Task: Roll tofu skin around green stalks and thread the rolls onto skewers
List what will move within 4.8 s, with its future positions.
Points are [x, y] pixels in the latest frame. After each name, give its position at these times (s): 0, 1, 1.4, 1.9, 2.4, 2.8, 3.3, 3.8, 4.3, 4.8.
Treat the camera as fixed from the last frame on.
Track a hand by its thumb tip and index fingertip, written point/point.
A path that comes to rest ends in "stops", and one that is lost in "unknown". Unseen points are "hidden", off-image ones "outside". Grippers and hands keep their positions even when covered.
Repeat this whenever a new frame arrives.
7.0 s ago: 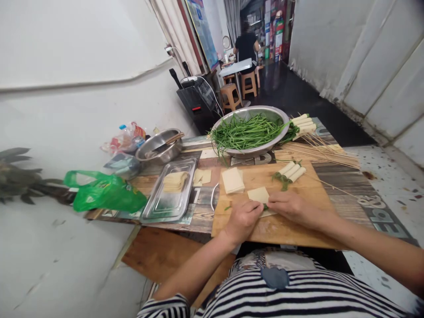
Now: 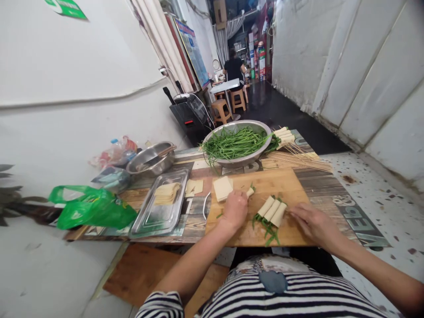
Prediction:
tofu skin sheet with green filling: [249, 193] [248, 193] [248, 193] [248, 192] [248, 193] [255, 174] [260, 181] stops
skewer of tofu skin rolls: [272, 211] [262, 206] [258, 202] [257, 199] [256, 199] [264, 178] [270, 185] stops
bamboo skewer: hidden hidden hidden hidden hidden hidden hidden [303, 168] [318, 217] [310, 222]
left hand: [246, 197]/[245, 200] [245, 196]/[244, 202] [243, 197]/[246, 204] [262, 205]/[248, 198] [259, 206]/[250, 198] [265, 189]/[256, 181] [269, 194]/[259, 179] [267, 194]/[265, 186] [267, 196]/[267, 190] [268, 195]/[267, 190]
right hand: [292, 212]/[287, 218] [279, 207]/[280, 216] [274, 204]/[275, 214] [271, 204]/[272, 209] [277, 206]/[275, 214] [282, 188]/[282, 194] [317, 168]/[318, 172] [318, 176]/[318, 177] [341, 236]/[330, 230] [348, 249]/[332, 234]

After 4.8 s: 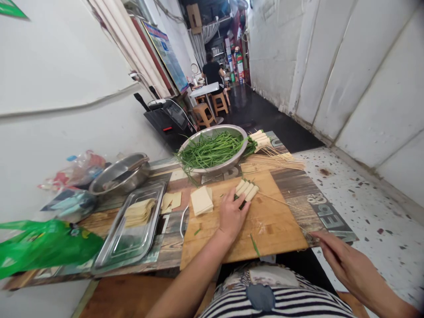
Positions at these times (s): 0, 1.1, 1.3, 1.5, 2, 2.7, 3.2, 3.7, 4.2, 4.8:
bamboo skewer: [288, 223] [276, 216] [276, 216] [275, 215] [274, 212] [268, 208] [265, 207] [262, 205] [261, 203] [258, 202]
right hand: [323, 247]/[308, 233] [317, 246]/[300, 229] [316, 246]/[299, 228] [316, 245]/[298, 226] [313, 239]/[297, 225] [303, 231]/[289, 220] [296, 228]/[284, 218] [293, 225]/[280, 217] [290, 221]/[277, 213] [282, 215]/[268, 208]

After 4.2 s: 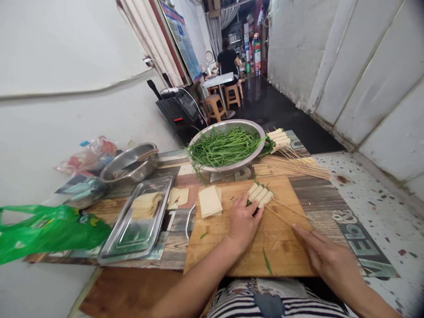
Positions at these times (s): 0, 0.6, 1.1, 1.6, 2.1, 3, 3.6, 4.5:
tofu skin sheet with green filling: [252, 189] [252, 189] [250, 194] [250, 194] [257, 193] [179, 158] stops
skewer of tofu skin rolls: [262, 195] [262, 195] [261, 200] [261, 201] [270, 199] [181, 164] stops
bamboo skewer: [275, 213] [272, 211] [275, 210] [278, 210] [288, 212] hidden hidden hidden
left hand: [261, 207]/[260, 203] [260, 207]/[260, 203] [239, 207]/[239, 197] [220, 236]/[225, 226] [227, 236]/[233, 228] [236, 238]/[238, 234] [224, 239]/[231, 238] [225, 241]/[232, 233]
right hand: [309, 240]/[293, 227] [300, 231]/[283, 219] [295, 219]/[300, 221] [296, 220]/[303, 230] [309, 228]/[313, 231] [186, 175]/[191, 170] [196, 196]/[199, 199] [230, 145]/[231, 141]

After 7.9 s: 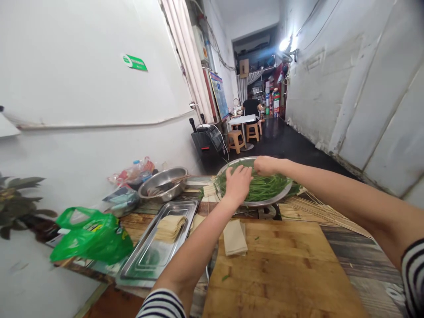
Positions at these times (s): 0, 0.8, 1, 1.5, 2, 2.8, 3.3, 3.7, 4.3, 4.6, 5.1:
small bunch of green stalks: [253, 172] [266, 175] [267, 181] [259, 199] [262, 196] [262, 213] [260, 239] [254, 236] [207, 227] [205, 229] [246, 237]
square tofu skin sheet: [235, 237] [235, 237] [235, 237] [235, 237] [235, 237] [235, 237] [235, 237] [235, 237] [233, 234] [237, 220] [278, 260]
left hand: [250, 176]/[253, 170] [265, 174]/[271, 176] [267, 178]/[273, 181] [266, 187]/[270, 193] [261, 193]/[264, 200] [262, 195]/[267, 204] [274, 227]/[281, 230] [262, 236]/[263, 246] [211, 232]/[212, 238] [210, 230]/[212, 236] [249, 243]/[251, 250]
right hand: [258, 173]/[260, 175] [261, 168]/[266, 172] [262, 173]/[268, 175] [265, 184]/[268, 185] [266, 177]/[273, 179] [269, 221]/[263, 208] [264, 234]/[261, 229] [252, 231]/[255, 232] [240, 242]/[244, 247] [250, 212]/[249, 215] [297, 282]/[285, 275]

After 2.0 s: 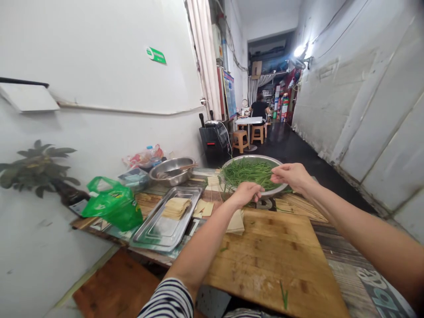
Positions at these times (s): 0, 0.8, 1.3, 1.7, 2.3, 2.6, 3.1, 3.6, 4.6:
small bunch of green stalks: [262, 186] [261, 198] [257, 218] [252, 215] [213, 205] [211, 207] [245, 218] [276, 245] [274, 255]
square tofu skin sheet: [236, 222] [236, 222] [236, 222] [236, 222] [232, 217] [237, 206] [270, 239] [275, 241] [272, 239]
left hand: [261, 184]/[263, 190] [262, 184]/[266, 191] [270, 207]/[276, 213] [259, 215]/[259, 225] [216, 208]/[216, 215] [215, 208]/[215, 214] [247, 222]/[248, 228] [278, 244]/[281, 254] [276, 266]/[270, 255]
right hand: [267, 169]/[273, 172] [266, 204]/[262, 195] [261, 212]/[258, 212] [251, 210]/[253, 213] [238, 225]/[241, 229] [249, 200]/[248, 204] [284, 258]/[275, 253] [282, 245]/[272, 241] [279, 260]/[281, 259]

